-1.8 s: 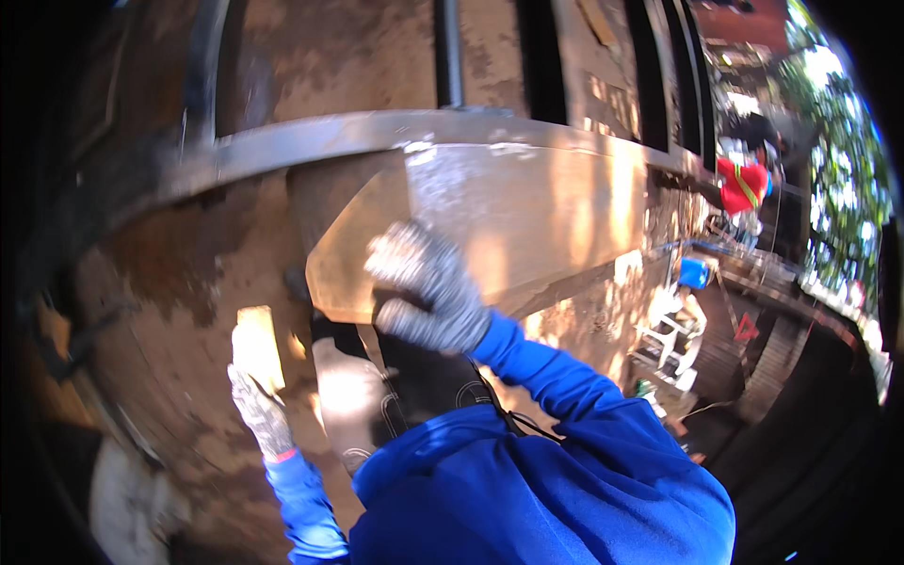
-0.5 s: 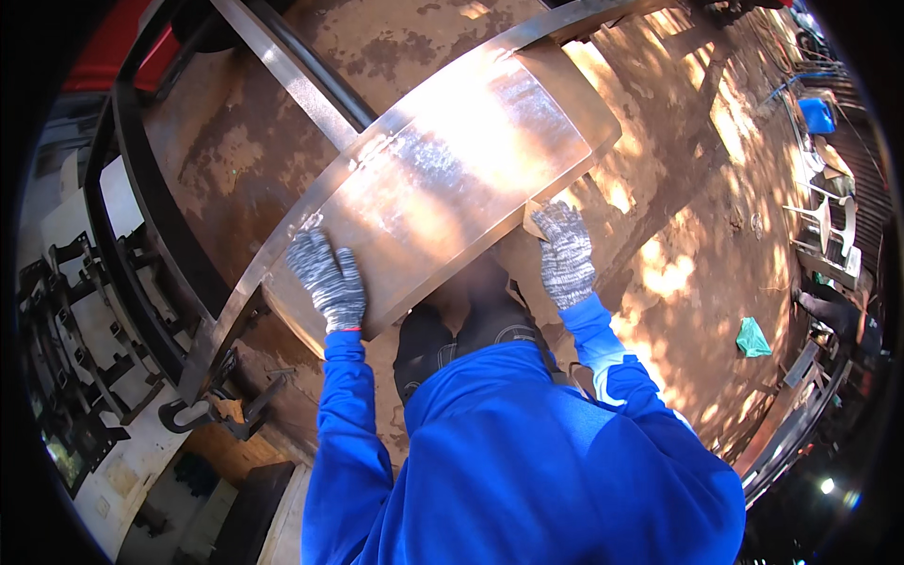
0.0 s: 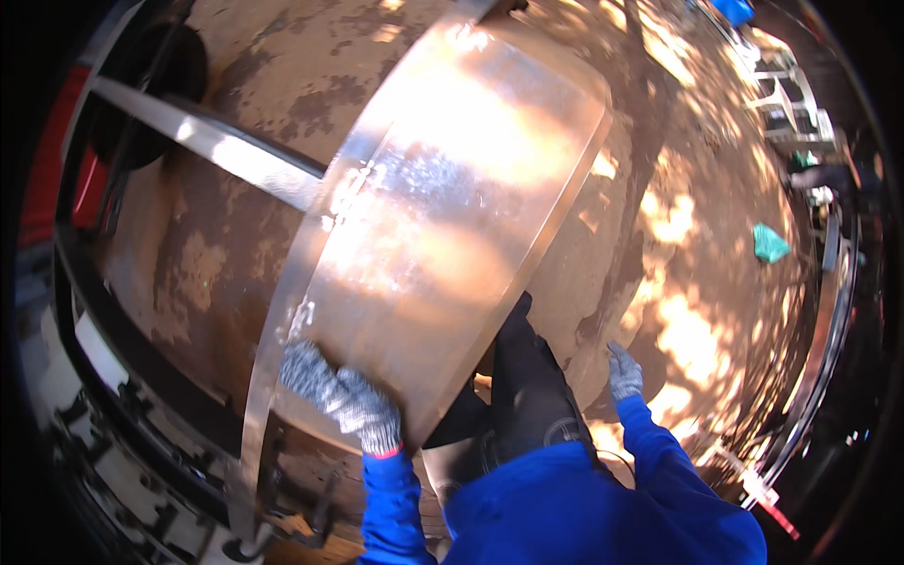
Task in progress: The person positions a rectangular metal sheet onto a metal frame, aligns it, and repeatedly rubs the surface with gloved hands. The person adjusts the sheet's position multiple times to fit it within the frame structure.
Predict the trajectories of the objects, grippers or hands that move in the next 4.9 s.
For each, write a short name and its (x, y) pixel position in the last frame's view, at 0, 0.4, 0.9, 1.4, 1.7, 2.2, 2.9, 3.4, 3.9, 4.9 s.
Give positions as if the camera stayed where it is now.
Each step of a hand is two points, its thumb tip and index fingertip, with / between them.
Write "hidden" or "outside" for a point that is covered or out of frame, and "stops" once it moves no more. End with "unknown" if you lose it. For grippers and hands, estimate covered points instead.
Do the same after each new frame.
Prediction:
folded tan sandpaper: (557, 247) (545, 272) (529, 303) (539, 206) (518, 212) (516, 205) (508, 272) (482, 263) (449, 256) (460, 322)
left hand: (345, 364)/(304, 343) (331, 379)/(294, 347) (349, 349)/(322, 322) (359, 340)/(328, 314) (359, 337)/(327, 311) (362, 330)/(329, 306) (361, 328)/(324, 305) (367, 325)/(326, 303) (364, 325)/(319, 307) (359, 326)/(316, 308)
right hand: (611, 359)/(609, 345) (559, 424)/(558, 412) (507, 314)/(531, 287) (502, 236)/(535, 228) (496, 222)/(531, 221) (480, 226)/(518, 221) (477, 269)/(508, 255) (460, 269)/(492, 248) (458, 280)/(485, 260) (453, 312)/(465, 281)

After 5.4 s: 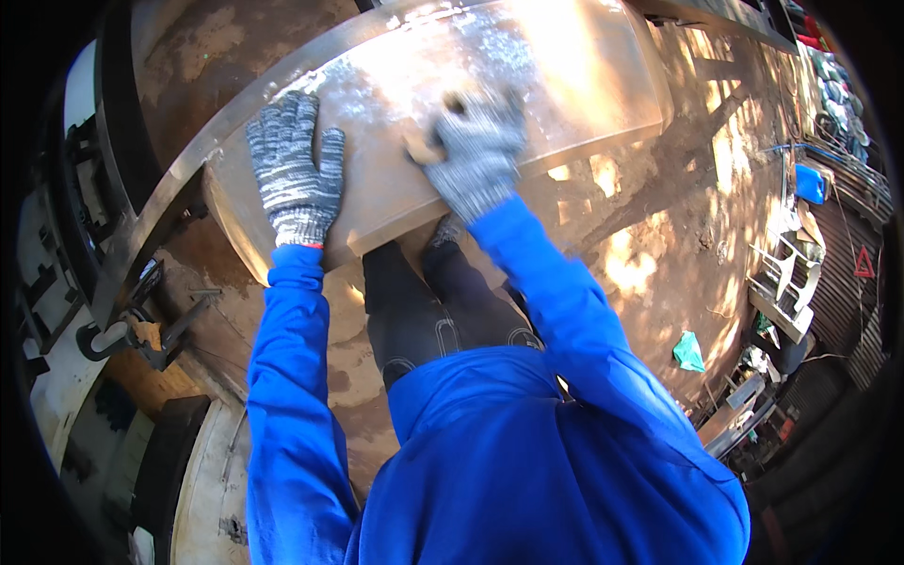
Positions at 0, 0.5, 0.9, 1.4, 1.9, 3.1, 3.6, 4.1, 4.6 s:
folded tan sandpaper: (427, 145) (478, 40) (445, 53) (468, 64) (390, 88) (425, 44) (364, 81) (323, 89) (492, 32)
left hand: (334, 132)/(312, 96) (340, 134)/(312, 97) (341, 135)/(310, 99) (342, 134)/(313, 98) (332, 134)/(299, 100) (341, 143)/(302, 103) (341, 155)/(305, 117) (339, 152)/(305, 116) (317, 156)/(282, 117)
right hand: (413, 149)/(443, 140) (442, 59)/(472, 53) (458, 52)/(488, 32) (442, 83)/(470, 49) (403, 96)/(419, 63) (395, 68)/(413, 36) (366, 81)/(368, 49) (333, 94)/(334, 60) (443, 49)/(469, 43)

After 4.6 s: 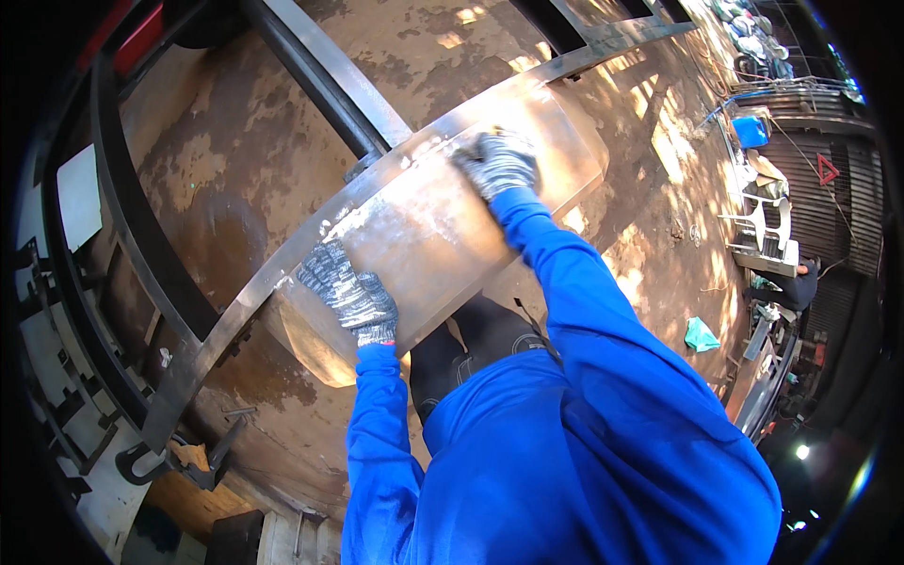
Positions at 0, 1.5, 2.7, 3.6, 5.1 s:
folded tan sandpaper: (470, 147) hidden hidden (480, 144) (593, 211)
left hand: (369, 270)/(333, 243) (371, 271)/(342, 239) (373, 274)/(342, 240) (370, 264)/(342, 235) (376, 264)/(347, 255)
right hand: (439, 169)/(456, 159) (478, 132)/(493, 126) (494, 144)/(511, 128) (475, 149)/(496, 133) (583, 206)/(587, 204)

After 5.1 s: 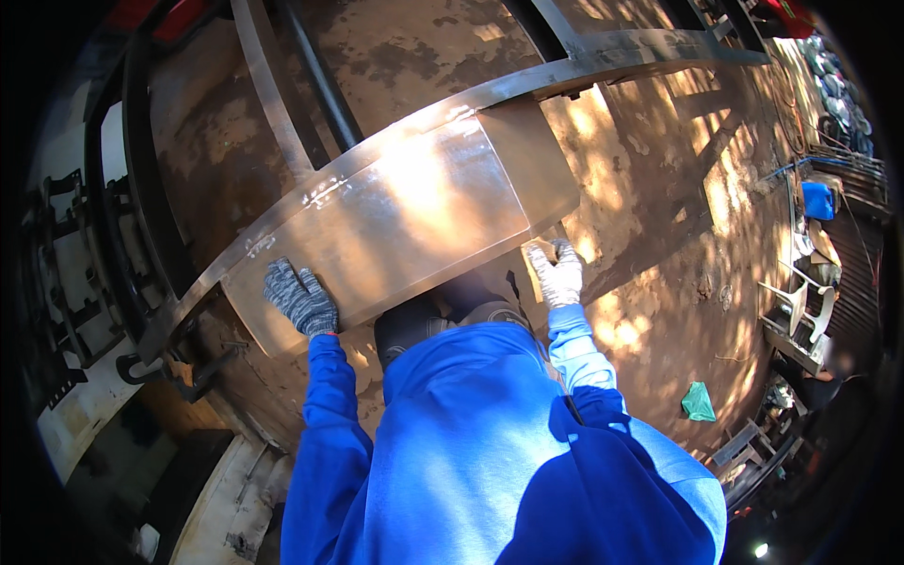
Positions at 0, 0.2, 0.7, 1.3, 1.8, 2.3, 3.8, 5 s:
folded tan sandpaper: (538, 256) (517, 255) (525, 309) hidden hidden hidden (544, 350) (548, 333)
right hand: (526, 248)/(536, 245) (497, 254)/(516, 255) (517, 302)/(529, 306) (536, 341)/(546, 340) (522, 340)/(530, 331) (533, 327)/(534, 330) (542, 334)/(539, 339) (540, 322)/(546, 322)

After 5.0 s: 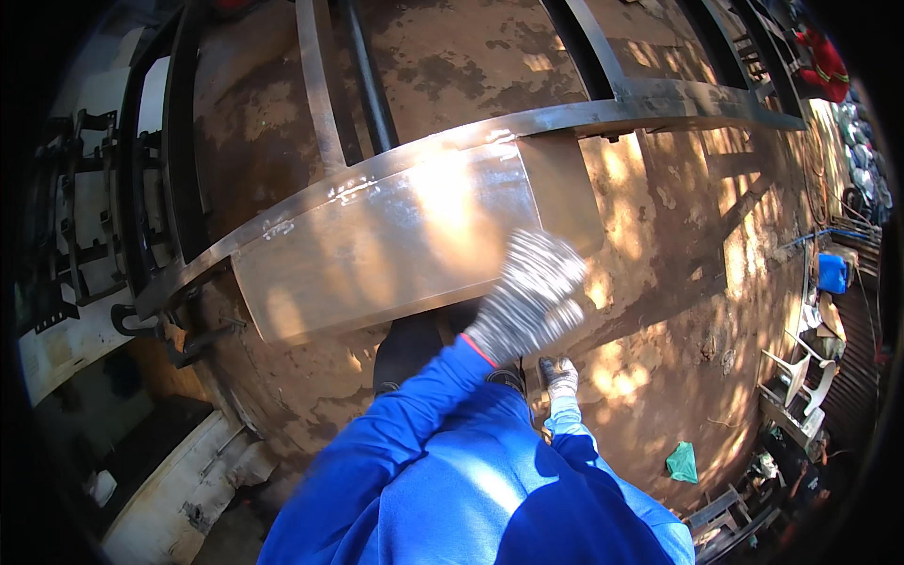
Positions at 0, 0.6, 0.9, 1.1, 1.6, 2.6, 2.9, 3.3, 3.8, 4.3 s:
folded tan sandpaper: (547, 371) (543, 365) (535, 354) (543, 361) (546, 367) (553, 370) (567, 356) (567, 361) (564, 391) (583, 401)
left hand: (588, 317)/(593, 286) (460, 212)/(542, 210) (408, 221)/(421, 211) (357, 229)/(340, 204) (341, 243)/(323, 216) (219, 329)/(215, 305) (197, 409)/(174, 392) (321, 332)/(292, 312) (276, 377)/(261, 358) (424, 465)/(424, 451)
right hand: (540, 359)/(547, 360) (533, 352)/(542, 351) (529, 342)/(542, 339) (539, 347)/(551, 346) (540, 354)/(550, 354) (542, 356)/(552, 356) (557, 344)/(568, 340) (555, 348)/(563, 348) (557, 382)/(569, 377) (569, 391)/(584, 384)

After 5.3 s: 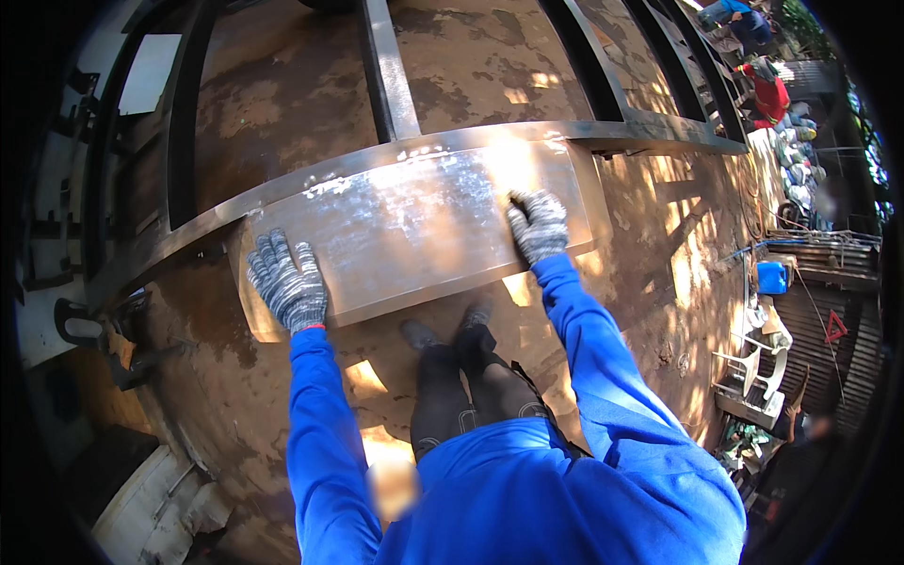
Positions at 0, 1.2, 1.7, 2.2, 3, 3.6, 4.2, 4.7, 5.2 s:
folded tan sandpaper: (517, 206) (457, 191) (471, 199) (473, 214) (458, 216) (464, 233) (472, 218) (460, 234) (443, 253)
right hand: (500, 214)/(508, 199) (439, 206)/(462, 195) (448, 208)/(470, 202) (446, 217)/(469, 211) (442, 227)/(464, 222) (444, 229)/(464, 224) (450, 219)/(470, 209) (442, 249)/(465, 240) (441, 271)/(461, 258)

